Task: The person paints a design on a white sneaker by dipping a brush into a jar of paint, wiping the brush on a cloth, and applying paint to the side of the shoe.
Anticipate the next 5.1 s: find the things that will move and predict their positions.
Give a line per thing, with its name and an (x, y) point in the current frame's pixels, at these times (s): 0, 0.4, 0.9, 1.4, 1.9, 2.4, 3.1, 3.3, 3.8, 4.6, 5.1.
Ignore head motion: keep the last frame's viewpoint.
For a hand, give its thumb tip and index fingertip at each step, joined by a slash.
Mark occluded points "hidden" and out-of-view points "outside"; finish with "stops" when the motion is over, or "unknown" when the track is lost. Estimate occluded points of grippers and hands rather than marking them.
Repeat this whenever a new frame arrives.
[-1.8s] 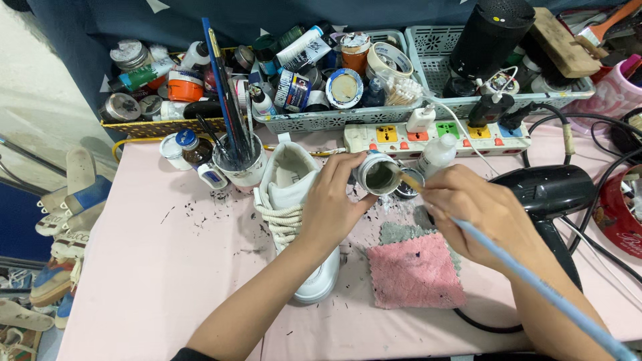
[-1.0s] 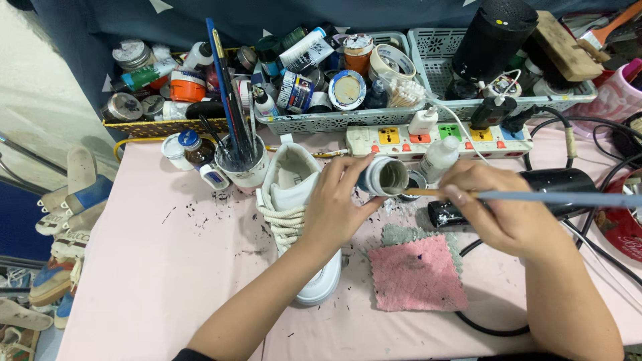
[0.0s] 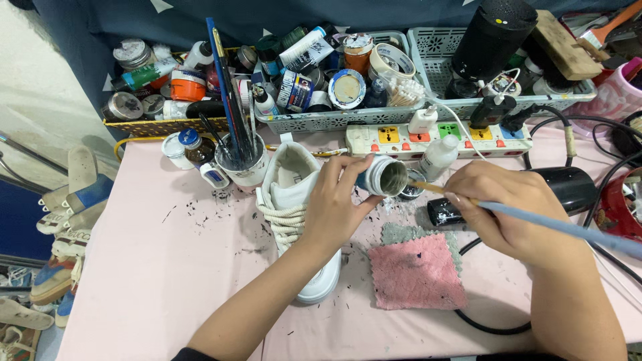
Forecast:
long paintbrush with light blue handle: (492, 206) (473, 239) (483, 243) (480, 265) (471, 248) (486, 214) (481, 224) (477, 224) (483, 218) (498, 185) (466, 147)
left hand: (380, 200)/(370, 157) (374, 198)/(368, 156) (372, 195)/(368, 157) (368, 192)/(369, 155) (369, 193)/(372, 155) (371, 194)/(368, 153) (375, 194)/(364, 153) (375, 194)/(365, 154) (378, 196)/(366, 153) (379, 202)/(368, 158) (375, 206)/(360, 164)
right hand: (447, 200)/(452, 192) (428, 220)/(427, 205) (428, 219)/(438, 208) (437, 247)/(446, 228) (430, 221)/(444, 219) (440, 199)/(451, 196) (432, 208)/(439, 201) (430, 207)/(436, 198) (438, 201)/(440, 195) (462, 176)/(464, 180) (444, 157)/(446, 153)

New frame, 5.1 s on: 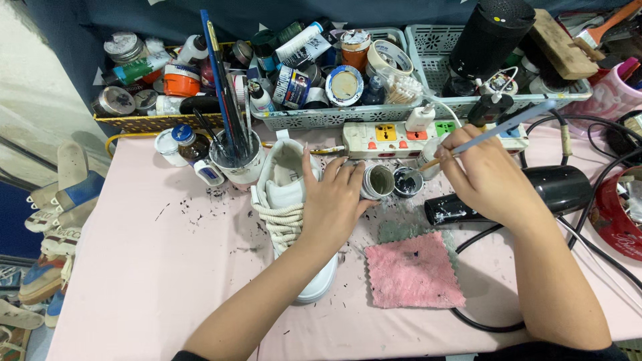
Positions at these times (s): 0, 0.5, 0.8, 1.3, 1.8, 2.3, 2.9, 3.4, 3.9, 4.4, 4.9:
long paintbrush with light blue handle: (465, 146) (462, 146) (479, 135) (489, 187) (473, 222) (471, 221) (475, 221) (474, 220) (460, 232) (475, 215) (467, 225)
left hand: (373, 205)/(358, 163) (372, 205)/(360, 163) (372, 206)/(360, 162) (382, 204)/(371, 158) (377, 202)/(370, 156) stops
right hand: (443, 156)/(445, 153) (442, 155)/(445, 155) (461, 144)/(458, 147) (455, 186)/(459, 183) (435, 212)/(437, 201) (437, 209)/(438, 200) (438, 214)/(436, 202) (431, 214)/(433, 203) (430, 216)/(432, 204) (429, 207)/(433, 197) (432, 211)/(434, 198)

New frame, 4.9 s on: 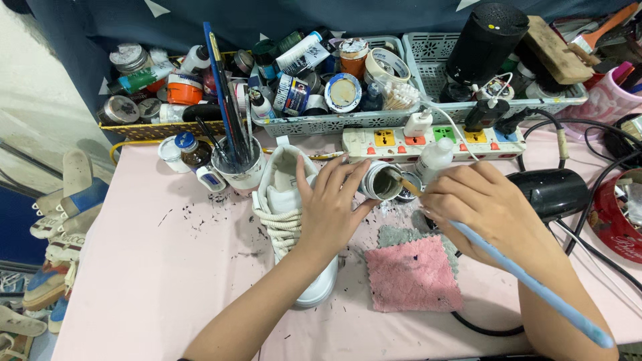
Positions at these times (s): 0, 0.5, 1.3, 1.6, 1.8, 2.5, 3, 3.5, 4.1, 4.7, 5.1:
long paintbrush with light blue handle: (463, 229) (472, 214) (471, 218) (470, 220) (479, 210) (474, 216) (475, 224) (469, 236) (480, 217) (494, 204) (535, 232)
small jar of grey-green paint: (380, 180) (381, 183) (380, 181) (380, 180) (381, 180) (379, 181) (379, 180) (379, 179) (379, 180) (382, 183) (390, 191)
left hand: (376, 205)/(365, 160) (378, 208)/(367, 163) (376, 207)/(366, 162) (376, 205)/(366, 161) (377, 205)/(367, 161) (376, 205)/(366, 160) (376, 203)/(366, 159) (380, 204)/(366, 160) (379, 205)/(365, 164) (380, 206)/(369, 164) (380, 214)/(381, 171)
right hand: (429, 215)/(430, 203) (432, 206)/(434, 199) (434, 213)/(435, 200) (429, 215)/(428, 203) (431, 205)/(437, 197) (435, 212)/(435, 200) (435, 218)/(437, 205) (431, 218)/(434, 206) (436, 211)/(443, 206) (456, 199)/(454, 194) (511, 219)/(501, 219)

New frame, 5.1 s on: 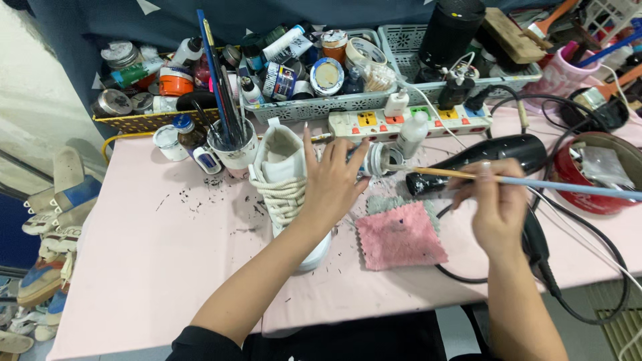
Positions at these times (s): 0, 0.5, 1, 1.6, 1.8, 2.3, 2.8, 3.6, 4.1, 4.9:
long paintbrush with light blue handle: (502, 179) (517, 195) (513, 200) (463, 191) (493, 183) (487, 225) (498, 222) (501, 212) (480, 241) (488, 213)
small jar of grey-green paint: (375, 159) (389, 186) (383, 189) (379, 185) (376, 184) (373, 183) (373, 183) (372, 182) (382, 187) (374, 183)
left hand: (368, 182)/(366, 141) (388, 205)/(376, 168) (380, 210)/(372, 174) (385, 203)/(364, 173) (384, 200)/(362, 173) (385, 199)/(361, 174) (383, 199)/(358, 174) (384, 197)/(354, 170) (383, 205)/(372, 175) (321, 173)/(332, 148)
right hand: (481, 171)/(474, 172) (494, 185)/(490, 192) (498, 190)/(496, 196) (433, 177)/(441, 194) (462, 169)/(463, 188) (462, 209)/(468, 215) (476, 206)/(479, 212) (498, 203)/(481, 202) (450, 224)/(458, 222) (489, 207)/(482, 203)

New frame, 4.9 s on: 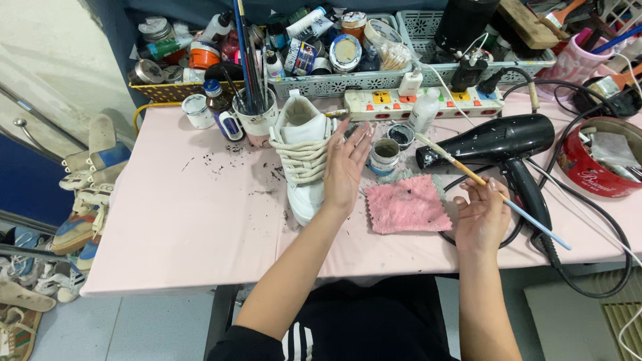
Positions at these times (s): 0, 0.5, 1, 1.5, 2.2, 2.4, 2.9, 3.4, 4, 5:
left hand: (337, 141)/(348, 121) (366, 156)/(373, 140) (399, 232)/(407, 205) (397, 232)/(408, 208) (401, 234)/(413, 209) (404, 239)/(419, 217) (418, 226)/(427, 196) (385, 208)/(383, 179) (348, 197)/(347, 174) (341, 131)/(316, 119)

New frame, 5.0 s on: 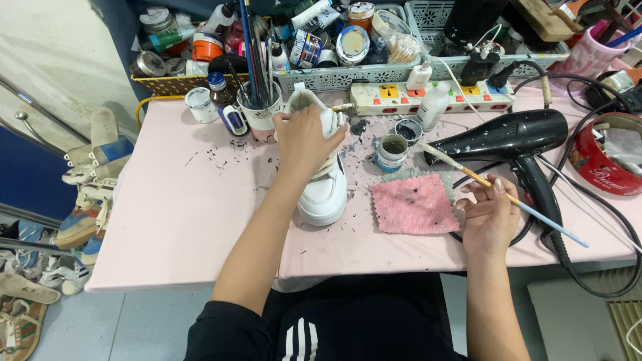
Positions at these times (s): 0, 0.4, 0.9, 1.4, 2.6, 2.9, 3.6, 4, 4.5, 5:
long paintbrush with light blue handle: (500, 192) (496, 192) (459, 173) (437, 172) (435, 220) (420, 272) (415, 285) (439, 223) (433, 224) (420, 278)
left hand: (346, 127)/(320, 115) (305, 129)/(298, 122) (299, 143)/(294, 124) (297, 151)/(289, 125) stops
right hand: (499, 186)/(493, 182) (483, 185)/(485, 188) (425, 175)/(430, 177) (390, 180)/(399, 173) (380, 209)/(390, 207) (370, 236)/(379, 241) (367, 247)/(373, 254) (388, 205)/(397, 203) (379, 218)/(387, 215) (366, 257)/(373, 260)

